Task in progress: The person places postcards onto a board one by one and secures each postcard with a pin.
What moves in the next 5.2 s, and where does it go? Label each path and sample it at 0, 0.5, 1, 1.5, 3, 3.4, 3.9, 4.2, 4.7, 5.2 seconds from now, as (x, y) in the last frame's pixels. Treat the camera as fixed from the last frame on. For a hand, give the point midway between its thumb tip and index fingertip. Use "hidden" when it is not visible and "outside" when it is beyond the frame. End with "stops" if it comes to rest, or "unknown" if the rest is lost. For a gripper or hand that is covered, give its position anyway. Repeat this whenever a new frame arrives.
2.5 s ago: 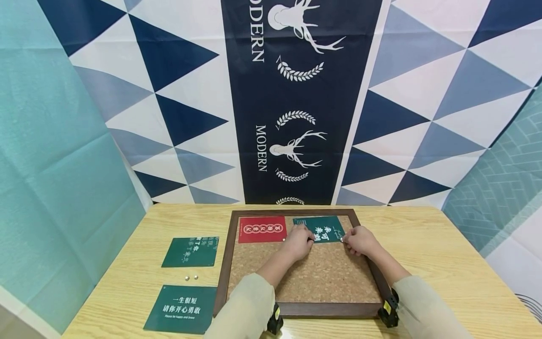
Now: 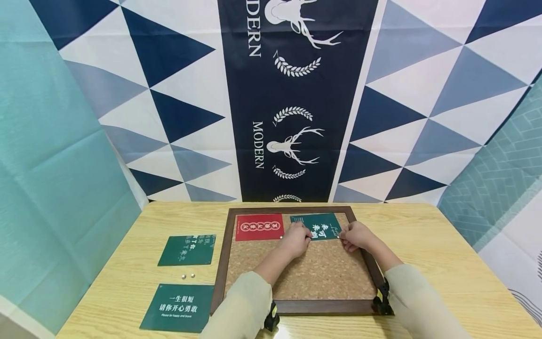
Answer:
left hand: (320, 239) (320, 239) (320, 239) (320, 239) (305, 229) (295, 227) (280, 223) (272, 222) (260, 221) (244, 222)
right hand: (350, 238) (350, 237) (355, 228) (363, 229) (366, 228) stops

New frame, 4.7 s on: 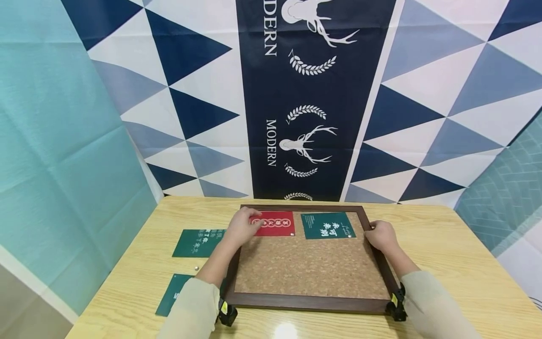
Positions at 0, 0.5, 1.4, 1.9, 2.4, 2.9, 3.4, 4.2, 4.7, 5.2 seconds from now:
left hand: (271, 218) (256, 219) (224, 225) (211, 229) (199, 235) (193, 242) (193, 244) (187, 242) (182, 240) (180, 237)

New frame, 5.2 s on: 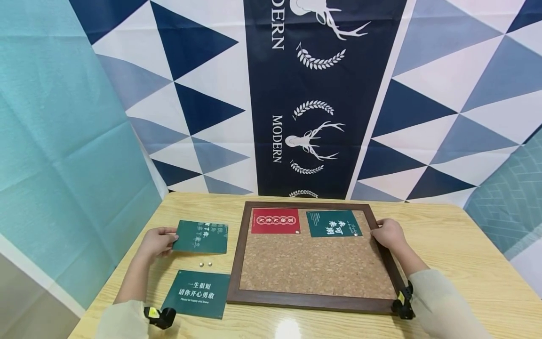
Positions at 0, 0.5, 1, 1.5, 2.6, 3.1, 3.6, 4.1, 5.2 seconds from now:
green postcard with columns of white and faded Chinese text: (201, 236) (195, 235) (198, 232) (199, 228) (208, 226) (216, 227) (224, 229) (233, 232) (251, 242)
left hand: (185, 233) (180, 231) (182, 228) (183, 225) (191, 222) (197, 223) (206, 225) (216, 227) (234, 234)

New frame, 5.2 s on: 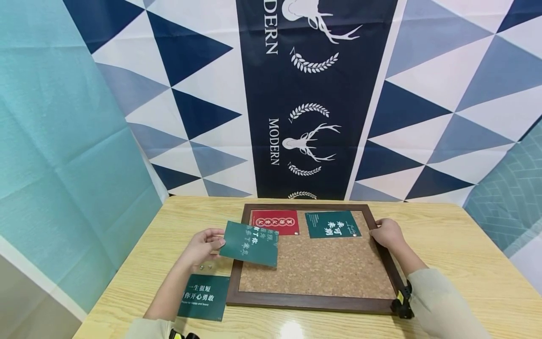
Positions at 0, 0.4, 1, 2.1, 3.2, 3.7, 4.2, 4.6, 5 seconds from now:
green postcard with columns of white and faded Chinese text: (250, 244) (256, 247) (265, 250) (277, 253) (279, 257) stops
left hand: (233, 237) (239, 239) (247, 242) (259, 247) (261, 254) stops

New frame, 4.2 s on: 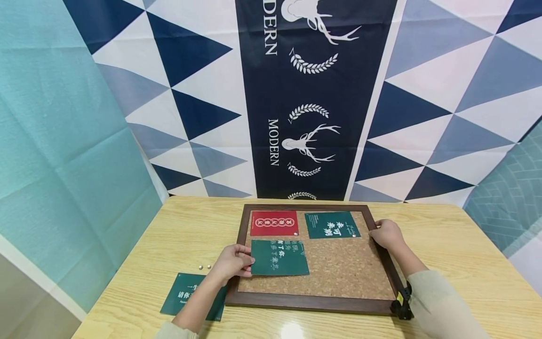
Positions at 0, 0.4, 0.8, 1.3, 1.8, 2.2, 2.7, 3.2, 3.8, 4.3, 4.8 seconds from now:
left hand: (261, 256) (261, 257) (261, 256) (263, 256) (263, 256) (263, 254) (252, 251) (227, 244) (213, 250) (207, 257) (209, 265)

